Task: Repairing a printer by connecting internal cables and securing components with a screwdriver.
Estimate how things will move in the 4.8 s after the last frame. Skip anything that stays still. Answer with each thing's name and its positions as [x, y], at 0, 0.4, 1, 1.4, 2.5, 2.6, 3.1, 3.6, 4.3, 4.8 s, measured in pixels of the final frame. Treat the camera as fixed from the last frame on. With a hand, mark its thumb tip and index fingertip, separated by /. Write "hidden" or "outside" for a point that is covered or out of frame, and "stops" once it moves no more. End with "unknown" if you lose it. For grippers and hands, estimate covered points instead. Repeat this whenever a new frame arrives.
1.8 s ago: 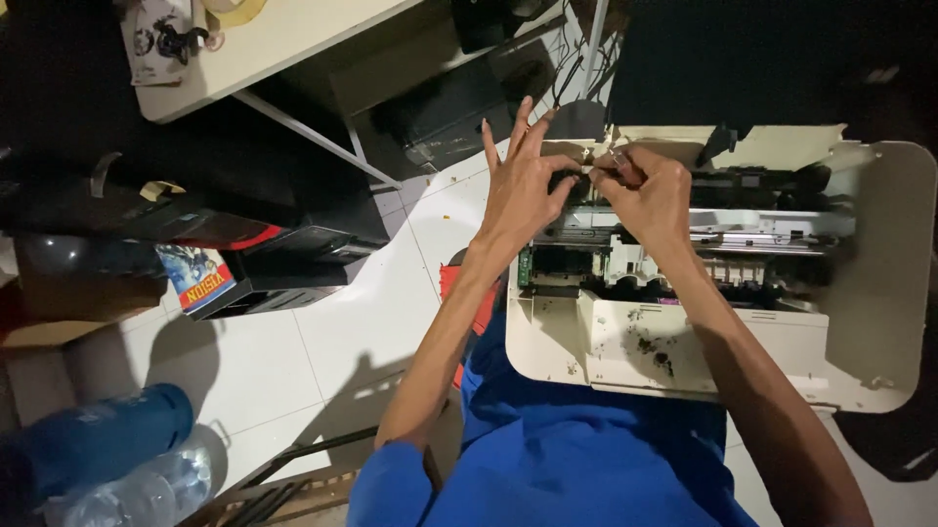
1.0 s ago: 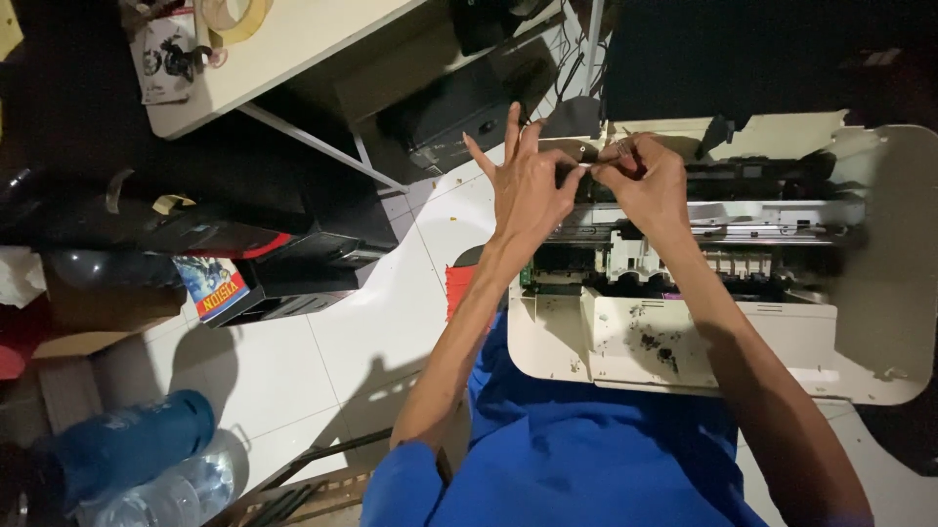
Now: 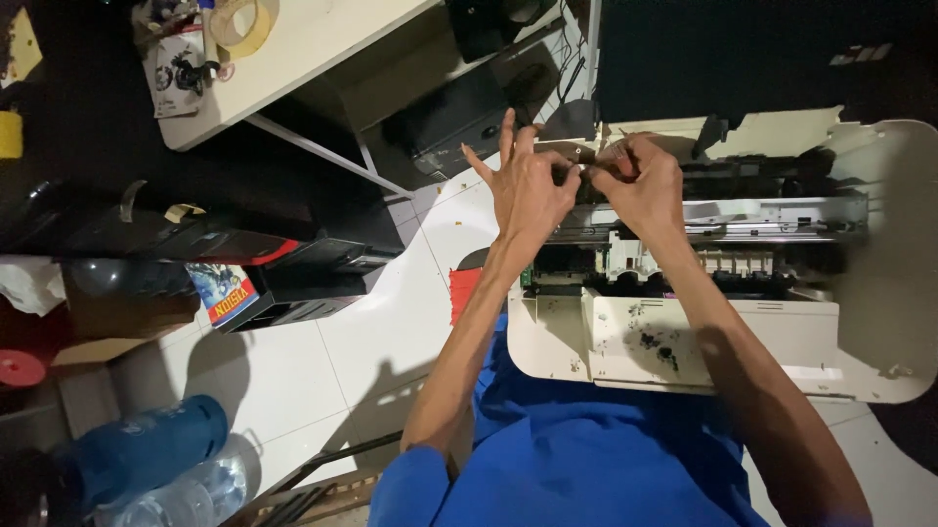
small red-handled screwdriver: [621, 161] [620, 161] [602, 176] [607, 164] [606, 167] stops
left hand: [575, 169]/[566, 175] [573, 169]/[566, 173] [547, 152]/[539, 132] [560, 173]/[557, 136] [559, 158]/[568, 153] [558, 158]/[566, 151] [579, 166]/[571, 150] [580, 168]/[574, 149] [571, 165]/[571, 136] [573, 163]/[575, 139]
right hand: [598, 173]/[618, 175] [590, 167]/[616, 171] [586, 166]/[586, 161] [589, 163]/[593, 168] [586, 168]/[592, 157] [585, 167]/[590, 156] [587, 171]/[592, 154] [590, 168]/[591, 160] stops

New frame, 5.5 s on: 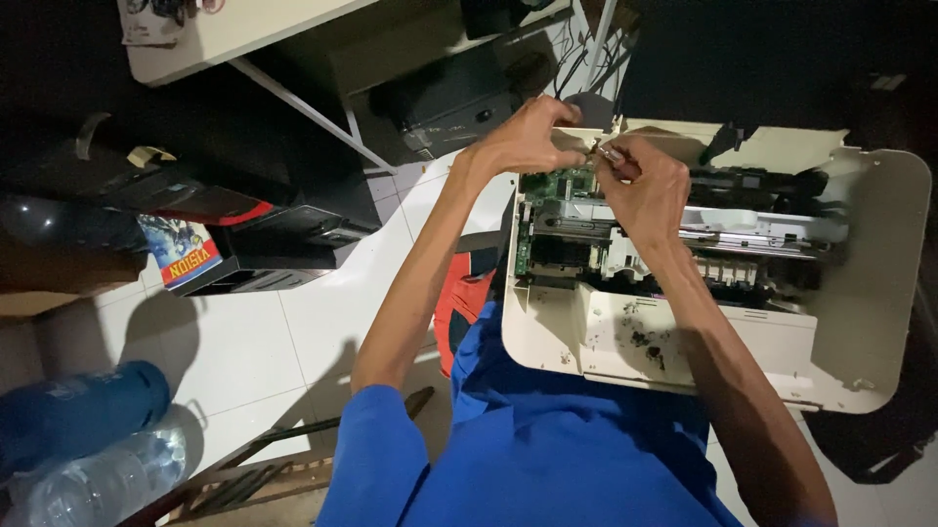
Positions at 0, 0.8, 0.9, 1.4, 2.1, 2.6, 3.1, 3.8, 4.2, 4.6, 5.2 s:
small red-handled screwdriver: [613, 158] [615, 165] [615, 164] [620, 169] [640, 12] outside outside outside stops
wooden-handled screwdriver: hidden hidden hidden hidden outside outside outside outside outside outside [638, 225]
open cream inkjet printer: [714, 268] [715, 270] [715, 268] [716, 268] [697, 269] [693, 245] [692, 237] [697, 246] [693, 261] stops
left hand: [582, 157]/[581, 126] [583, 160]/[575, 143] [584, 161]/[579, 142] [587, 162]/[577, 134] [562, 84]/[555, 38] [546, 140]/[557, 128] [537, 128]/[547, 117] [537, 120]/[542, 115] [529, 124]/[530, 99] [449, 300]/[564, 312] outside
right hand: [601, 158]/[605, 149] [607, 167]/[606, 152] [607, 167]/[605, 152] [613, 173]/[621, 163] [620, 9]/outside outside outside outside outside outside [671, 193]/[680, 183]

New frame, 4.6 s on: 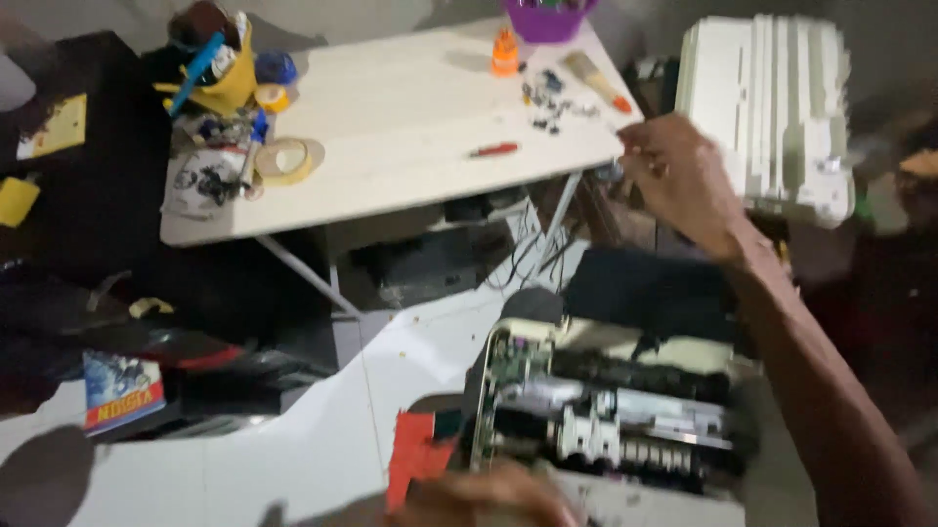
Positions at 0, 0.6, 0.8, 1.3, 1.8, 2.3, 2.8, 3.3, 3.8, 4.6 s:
wooden-handled screwdriver: [624, 141] [598, 415] [610, 423] [613, 408] [611, 432] [617, 424] [604, 367] [574, 347] [570, 347] [564, 344]
open cream inkjet printer: [627, 439] [627, 439] [627, 439] [627, 439] [627, 439] [627, 439] [627, 439] [647, 438] stops
left hand: [487, 506]/[564, 515] outside [616, 469]/[621, 410] [578, 416]/[587, 397] [593, 433]/[602, 420] [590, 430]/[577, 411] [557, 404]/[553, 397] [534, 360]/[540, 350] [535, 357]/[548, 344] [546, 351]/[545, 344]
right hand: [628, 158]/[627, 140] [621, 390]/[627, 383] [598, 402]/[602, 403] [645, 409]/[641, 396] [626, 444]/[618, 432] [616, 431]/[620, 410] [615, 371]/[607, 361] [583, 354]/[584, 345] [577, 352]/[580, 339] [565, 347]/[572, 345]

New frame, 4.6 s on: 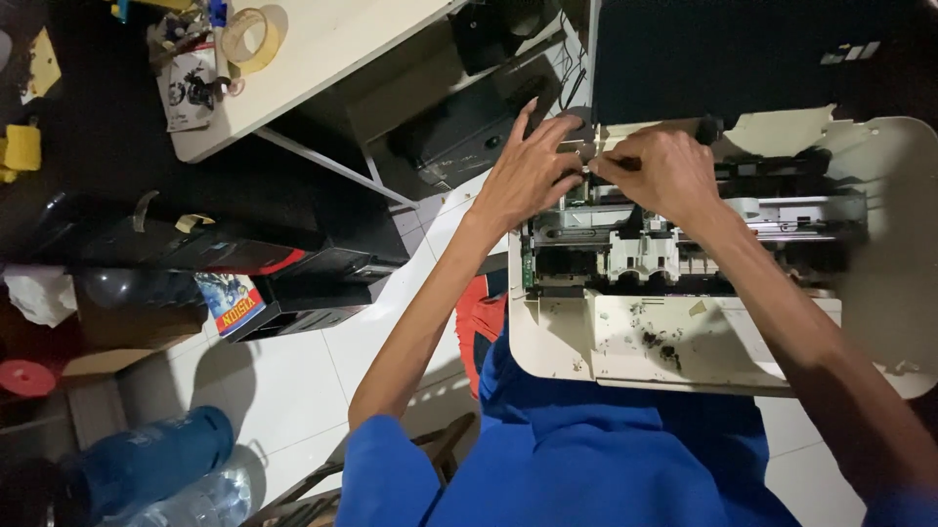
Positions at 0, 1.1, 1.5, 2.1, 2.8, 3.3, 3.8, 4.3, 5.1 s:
left hand: [579, 180]/[576, 171] [579, 180]/[574, 176] [580, 180]/[574, 175] [576, 180]/[577, 169] [575, 175]/[578, 169] [574, 178]/[577, 167] [573, 170]/[566, 140] [580, 171]/[580, 145] [576, 169]/[586, 146]

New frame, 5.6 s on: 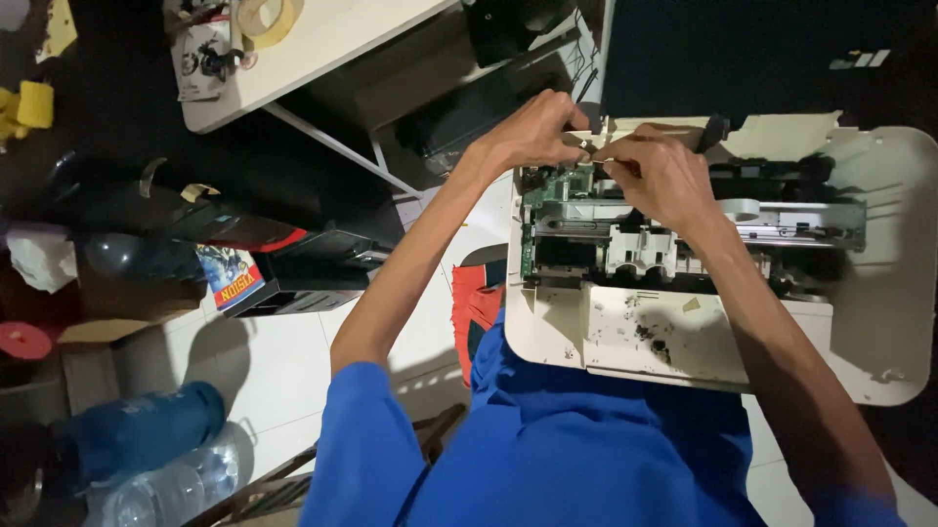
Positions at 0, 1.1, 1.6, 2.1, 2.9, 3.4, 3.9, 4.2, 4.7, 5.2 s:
left hand: [586, 154]/[574, 154] [584, 155]/[568, 156] [582, 156]/[581, 145] [584, 157]/[585, 126] [586, 160]/[585, 137] [581, 164]/[592, 134] [586, 165]/[592, 124] [587, 149]/[590, 145] [592, 168]/[586, 163] [599, 155]/[592, 162]

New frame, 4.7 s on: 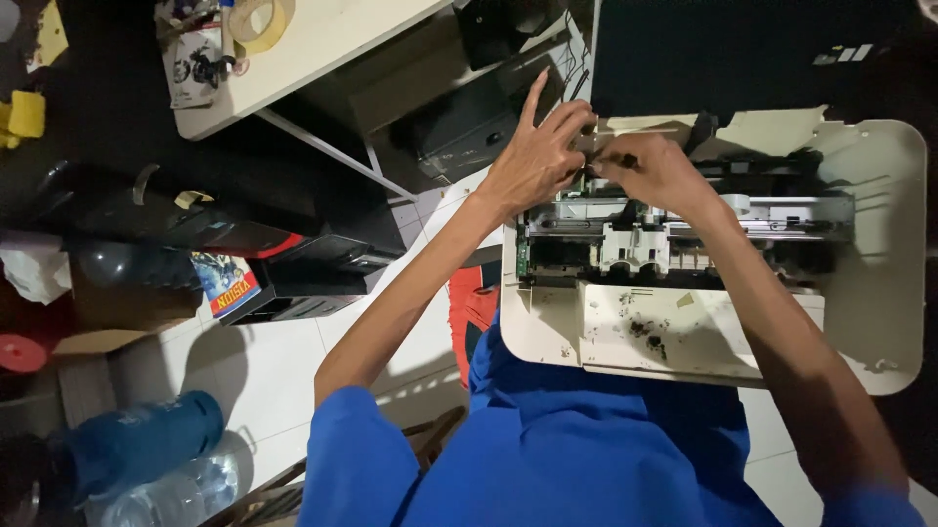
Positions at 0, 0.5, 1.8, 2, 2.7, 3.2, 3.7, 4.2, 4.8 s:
left hand: [583, 168]/[577, 163] [590, 155]/[583, 162] [564, 158]/[559, 133] [569, 158]/[567, 138] [574, 162]/[569, 142] [573, 165]/[565, 140] [573, 165]/[564, 131] [575, 161]/[559, 145] [577, 159]/[562, 141]
right hand: [600, 169]/[597, 168] [600, 165]/[601, 171] [582, 157]/[596, 155] [584, 156]/[598, 156] [589, 162]/[595, 160] [589, 156]/[599, 171] stops

